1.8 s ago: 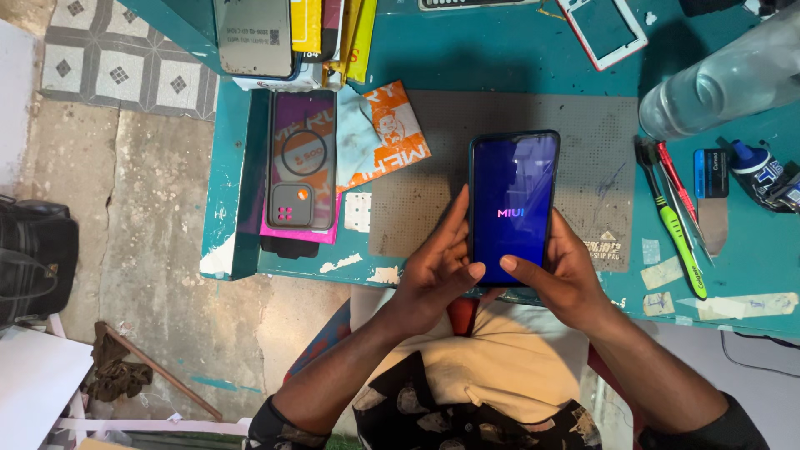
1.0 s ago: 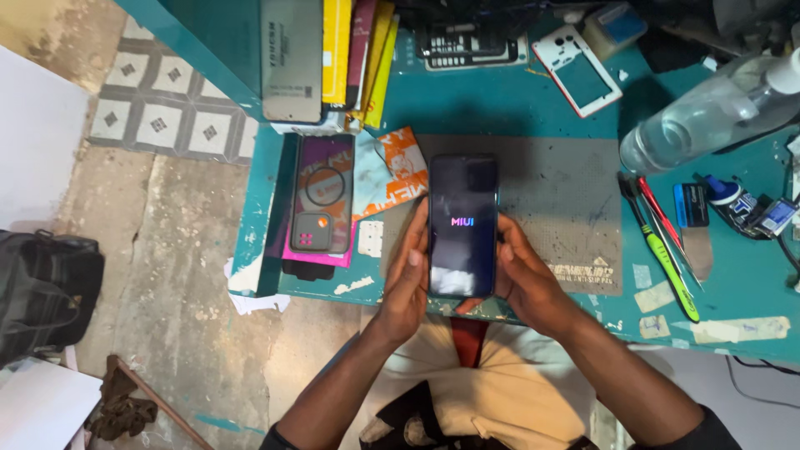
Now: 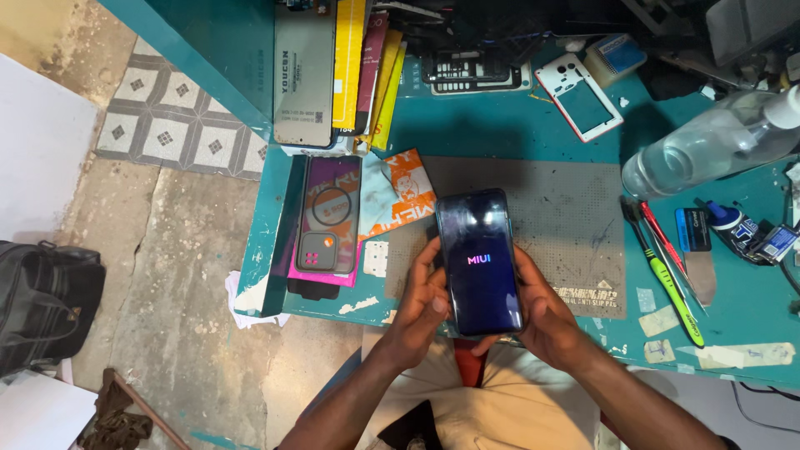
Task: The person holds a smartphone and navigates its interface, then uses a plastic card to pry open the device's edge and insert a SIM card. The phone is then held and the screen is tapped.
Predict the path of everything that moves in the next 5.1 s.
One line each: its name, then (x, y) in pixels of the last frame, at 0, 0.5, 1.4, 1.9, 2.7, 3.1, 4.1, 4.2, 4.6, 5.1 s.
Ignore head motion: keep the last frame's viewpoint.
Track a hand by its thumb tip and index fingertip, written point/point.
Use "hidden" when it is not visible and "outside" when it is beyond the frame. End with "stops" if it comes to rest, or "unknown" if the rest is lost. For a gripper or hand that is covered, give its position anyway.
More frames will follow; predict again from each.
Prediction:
left hand: (442, 296)/(439, 237) (443, 291)/(439, 238) (445, 292)/(443, 239) (443, 293)/(441, 240) (446, 293)/(442, 240) (444, 291)/(440, 241) (464, 304)/(445, 237) (471, 310)/(450, 237) (479, 318)/(459, 239) (467, 312)/(455, 244)
right hand: (543, 300)/(495, 243) (529, 287)/(496, 240) (530, 288)/(497, 247) (534, 286)/(489, 257) (532, 283)/(485, 259) (530, 281)/(484, 260) (500, 301)/(485, 259) (499, 302)/(486, 258) (512, 292)/(489, 259) (498, 305)/(488, 264)

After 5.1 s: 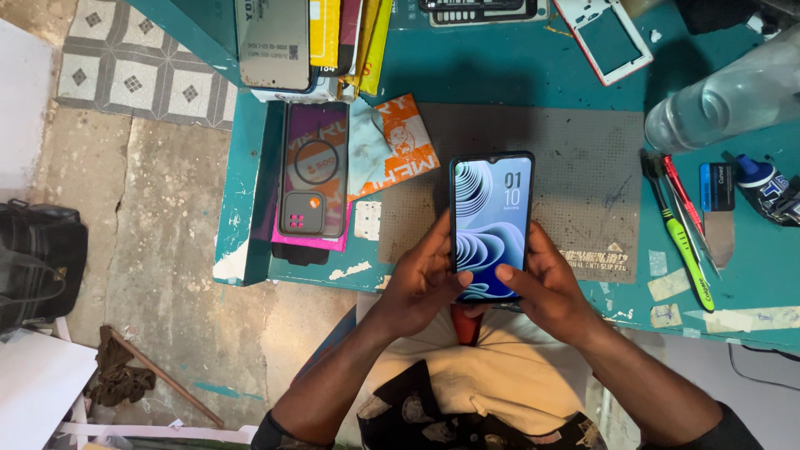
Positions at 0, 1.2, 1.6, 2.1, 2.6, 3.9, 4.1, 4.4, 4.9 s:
right hand: (501, 269)/(492, 223) (500, 269)/(490, 221) (501, 270)/(491, 222) (499, 271)/(490, 223) (498, 271)/(490, 221) (498, 271)/(489, 225) (498, 270)/(489, 223) (493, 274)/(488, 226) (491, 282)/(490, 222)

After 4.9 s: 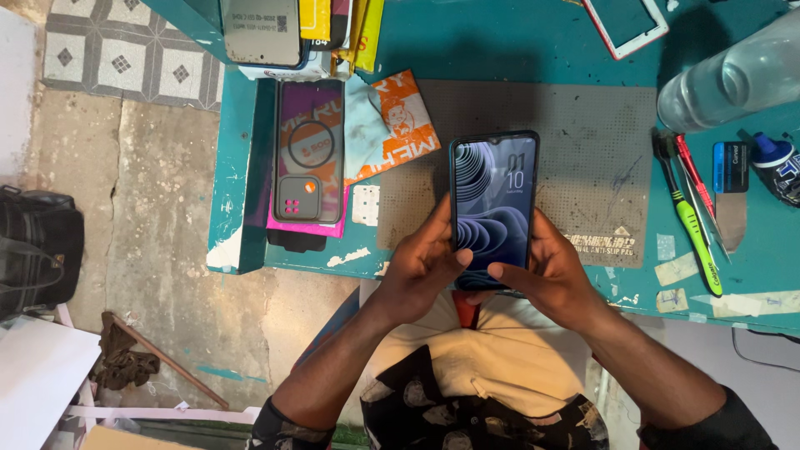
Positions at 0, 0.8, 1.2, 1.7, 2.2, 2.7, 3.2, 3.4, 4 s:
left hand: (469, 253)/(461, 183) (469, 255)/(459, 187) (467, 256)/(459, 187) (467, 255)/(443, 181) stops
right hand: (493, 267)/(492, 205) (516, 240)/(492, 210) (527, 236)/(494, 210) (546, 226)/(493, 207) (554, 187)/(474, 198) (561, 182)/(482, 195) (551, 206)/(489, 203) (547, 211)/(488, 205) (557, 202)/(484, 213)

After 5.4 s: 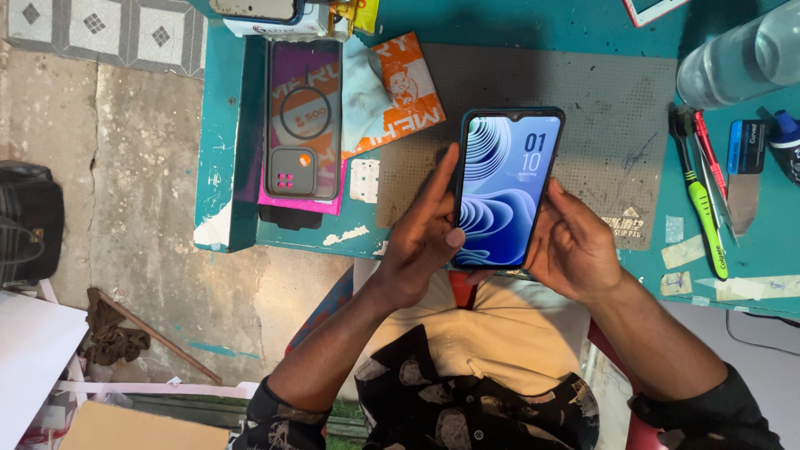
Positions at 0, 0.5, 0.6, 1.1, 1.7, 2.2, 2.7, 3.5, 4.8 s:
left hand: (460, 233)/(448, 151) (459, 232)/(445, 151) (459, 231)/(448, 150) (457, 234)/(458, 165) (456, 233)/(456, 166) (458, 231)/(456, 164) (463, 231)/(461, 159) (467, 231)/(463, 157) (462, 234)/(457, 164)
right hand: (557, 181)/(491, 183) (556, 181)/(493, 183) (556, 181)/(493, 183) (556, 180)/(489, 186) (554, 180)/(489, 186) (554, 179)/(488, 183) (554, 179)/(489, 183) (555, 177)/(489, 184) (514, 224)/(483, 195)

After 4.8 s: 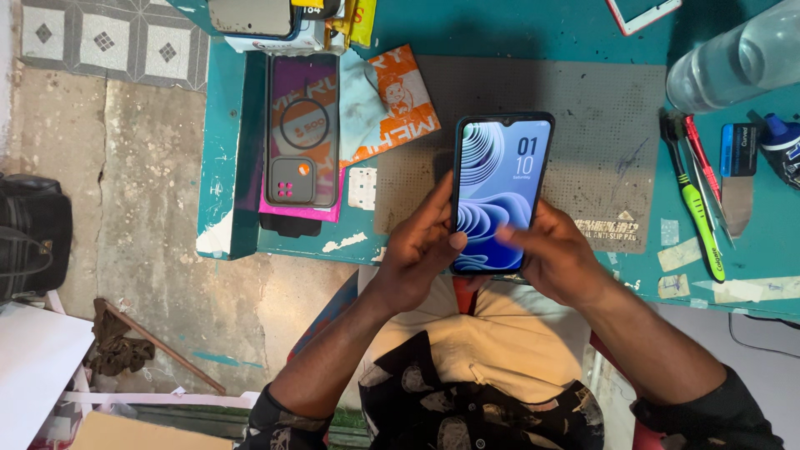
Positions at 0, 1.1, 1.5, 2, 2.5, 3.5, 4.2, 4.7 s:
smartphone with teal edges: (498, 194) (499, 194) (505, 195) (509, 208) (506, 205) (501, 201) stops
left hand: (459, 240)/(453, 171) (465, 243)/(450, 171) (466, 251)/(455, 176) (452, 231)/(465, 191) (455, 228)/(466, 188) (446, 221)/(457, 183) (437, 216)/(449, 176) (440, 217)/(454, 177)
right hand: (510, 228)/(480, 201) (501, 238)/(483, 197) (528, 215)/(491, 198) (568, 181)/(491, 189) (564, 180)/(493, 187) (516, 225)/(476, 210) (548, 201)/(477, 211) (553, 201)/(491, 205)

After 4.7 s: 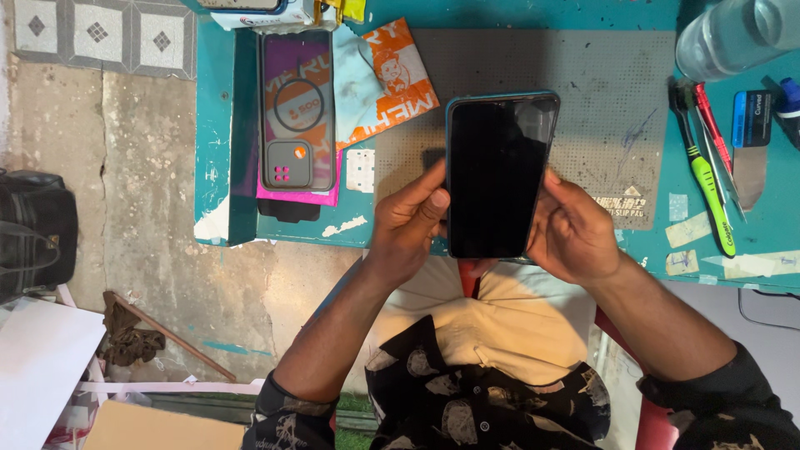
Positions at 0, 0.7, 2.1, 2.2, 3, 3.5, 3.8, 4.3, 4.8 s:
smartphone with teal edges: (499, 175) (502, 174) (501, 171) (501, 172) (517, 188) (513, 182) (511, 181) (509, 182) (505, 177)
left hand: (441, 196)/(454, 155) (444, 197)/(457, 158) (443, 197)/(456, 157) (445, 197)/(457, 157) (456, 213)/(469, 174) (455, 207)/(468, 168) (451, 204)/(463, 164) (452, 204)/(466, 163) (447, 200)/(459, 163)
right hand: (556, 175)/(493, 181) (560, 169)/(487, 179) (497, 229)/(484, 180) (493, 237)/(483, 182) (585, 152)/(499, 164) (577, 150)/(493, 166) (575, 148)/(490, 164) (573, 155)/(496, 166) (573, 151)/(487, 164)

